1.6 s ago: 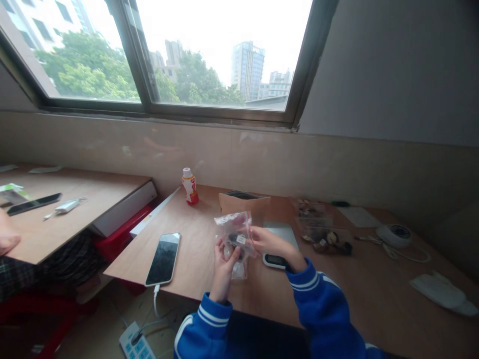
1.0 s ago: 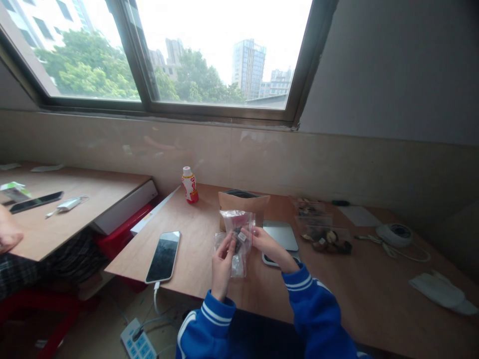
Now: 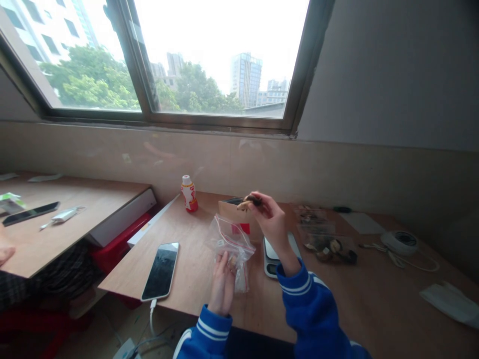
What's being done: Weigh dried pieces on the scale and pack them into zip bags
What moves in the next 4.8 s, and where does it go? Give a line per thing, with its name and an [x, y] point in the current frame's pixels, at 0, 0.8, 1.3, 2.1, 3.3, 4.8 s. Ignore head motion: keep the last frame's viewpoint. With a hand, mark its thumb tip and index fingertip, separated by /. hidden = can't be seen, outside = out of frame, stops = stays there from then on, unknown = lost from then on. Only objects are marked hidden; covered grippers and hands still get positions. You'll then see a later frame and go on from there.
clear zip bag with small white label: [231, 240] [230, 232] [240, 238] [227, 231] [258, 266] [232, 263]
clear zip bag: [333, 248] [333, 248] [333, 248] [333, 248] [333, 248] [338, 258]
small tan dried piece: hidden hidden [237, 251] [254, 199] hidden hidden
left hand: [228, 251]/[228, 246] [233, 257]/[226, 238] [238, 257]/[229, 242] [216, 255]/[210, 249] [246, 269]/[245, 258] [241, 258]/[241, 255]
right hand: [249, 206]/[250, 196] [249, 214]/[240, 212] [238, 247]/[238, 248] [253, 201]/[252, 201] [268, 240]/[267, 242] [347, 250]/[345, 253]

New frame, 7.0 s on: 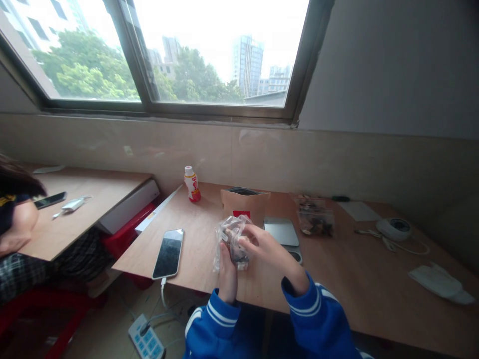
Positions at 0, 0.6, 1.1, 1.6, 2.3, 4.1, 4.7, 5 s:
clear zip bag: [234, 239] [234, 235] [234, 234] [232, 235] [231, 236] [232, 222] [230, 218] [226, 219]
bunch of pale dried slices: [239, 239] [250, 231] [252, 228] [248, 190] [243, 189] hidden hidden hidden
tan dried pieces: hidden hidden hidden hidden hidden [230, 226] [235, 219] [245, 199]
right hand: [240, 240]/[233, 233] [239, 235]/[239, 231] [239, 231]/[239, 226] [241, 190]/[241, 186] [243, 185]/[242, 187] unknown

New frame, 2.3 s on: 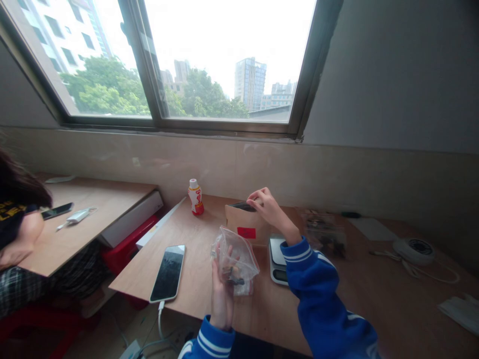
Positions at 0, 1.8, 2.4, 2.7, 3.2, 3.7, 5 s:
clear zip bag: [236, 256] [238, 240] [235, 236] [232, 237] [231, 239] [231, 236] [251, 247]
tan dried pieces: hidden [235, 244] [240, 237] [252, 216] hidden hidden hidden
left hand: [214, 259]/[217, 246] [236, 255]/[233, 248] [230, 252]/[226, 241] [227, 252]/[221, 242] [225, 253]/[221, 244] [227, 254]/[220, 242] [236, 270]/[237, 256]

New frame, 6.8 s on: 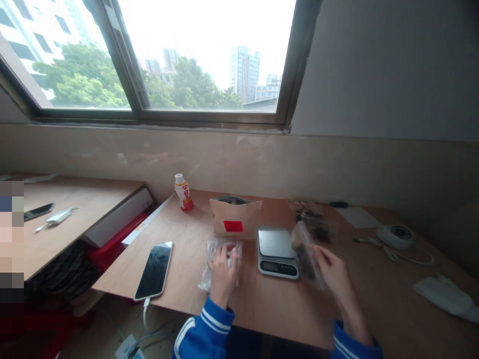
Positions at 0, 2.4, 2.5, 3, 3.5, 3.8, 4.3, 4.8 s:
clear zip bag: [308, 254] [227, 251] [227, 251] [225, 246] [227, 246] [228, 247] [226, 245] [231, 240]
pale dried slice with dark rim: hidden hidden hidden [229, 239] [241, 188] [233, 198] hidden hidden
tan dried slice: hidden hidden hidden hidden [220, 254] [220, 256] [218, 251] [229, 239]
dark dried strips: hidden [235, 262] [235, 262] [232, 261] [232, 261] [231, 261] [230, 259] [238, 251]
right hand: [312, 246]/[306, 246] [227, 241]/[213, 234] [226, 242]/[212, 237] [225, 232]/[226, 229] [245, 188]/[248, 186] [229, 200]/[229, 200] [243, 205]/[234, 202] [234, 236]/[232, 232]

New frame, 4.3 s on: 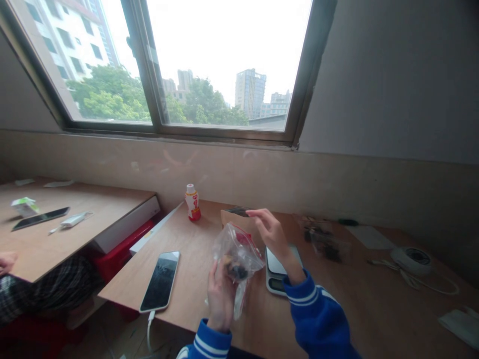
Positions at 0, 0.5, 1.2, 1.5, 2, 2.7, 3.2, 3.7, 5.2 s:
clear zip bag: [238, 256] [245, 250] [236, 249] [225, 252] [227, 245] [232, 249] [232, 251] [231, 252] [232, 261]
tan dried slice: [228, 263] [239, 250] [234, 240] [249, 213] hidden hidden hidden hidden hidden
dark dried strips: [239, 272] [248, 264] [240, 260] [224, 259] [227, 256] [235, 260] [240, 263] [250, 233] [252, 206]
left hand: [219, 262]/[226, 253] [239, 257]/[240, 246] [233, 259]/[232, 245] [219, 257]/[219, 250] [217, 256]/[222, 248] [233, 266]/[228, 250] [232, 267]/[230, 254] [228, 266]/[224, 259] [227, 268]/[226, 262]
right hand: [254, 217]/[246, 213] [245, 247]/[243, 243] [235, 243]/[236, 238] [252, 215]/[253, 212] [251, 226]/[243, 225] [242, 251]/[238, 250] [241, 261]/[239, 249] [249, 229]/[251, 226] [251, 212]/[253, 204]

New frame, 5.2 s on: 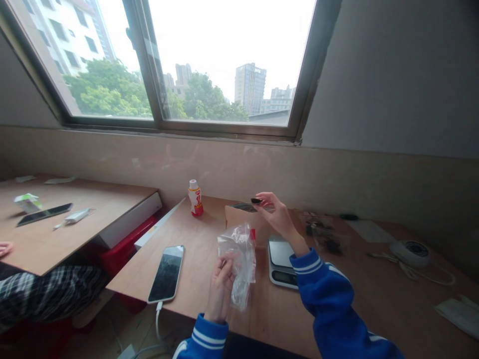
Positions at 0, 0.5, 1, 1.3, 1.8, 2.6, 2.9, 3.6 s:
dark dried strips: [256, 200] [258, 203] [249, 207] [248, 209] [252, 204] [243, 207] hidden hidden
left hand: [232, 261]/[231, 255] [236, 261]/[236, 255] [236, 262]/[235, 255] [235, 261]/[234, 255] [233, 260]/[233, 255] [232, 259]/[232, 254] [235, 261]/[235, 255] [241, 265]/[241, 258]
right hand: [255, 206]/[257, 199] [257, 207]/[259, 200] [257, 212]/[253, 206] [253, 213]/[249, 208] [255, 205]/[255, 199] [247, 203]/[246, 205] [258, 210]/[250, 208] [252, 239]/[248, 238]

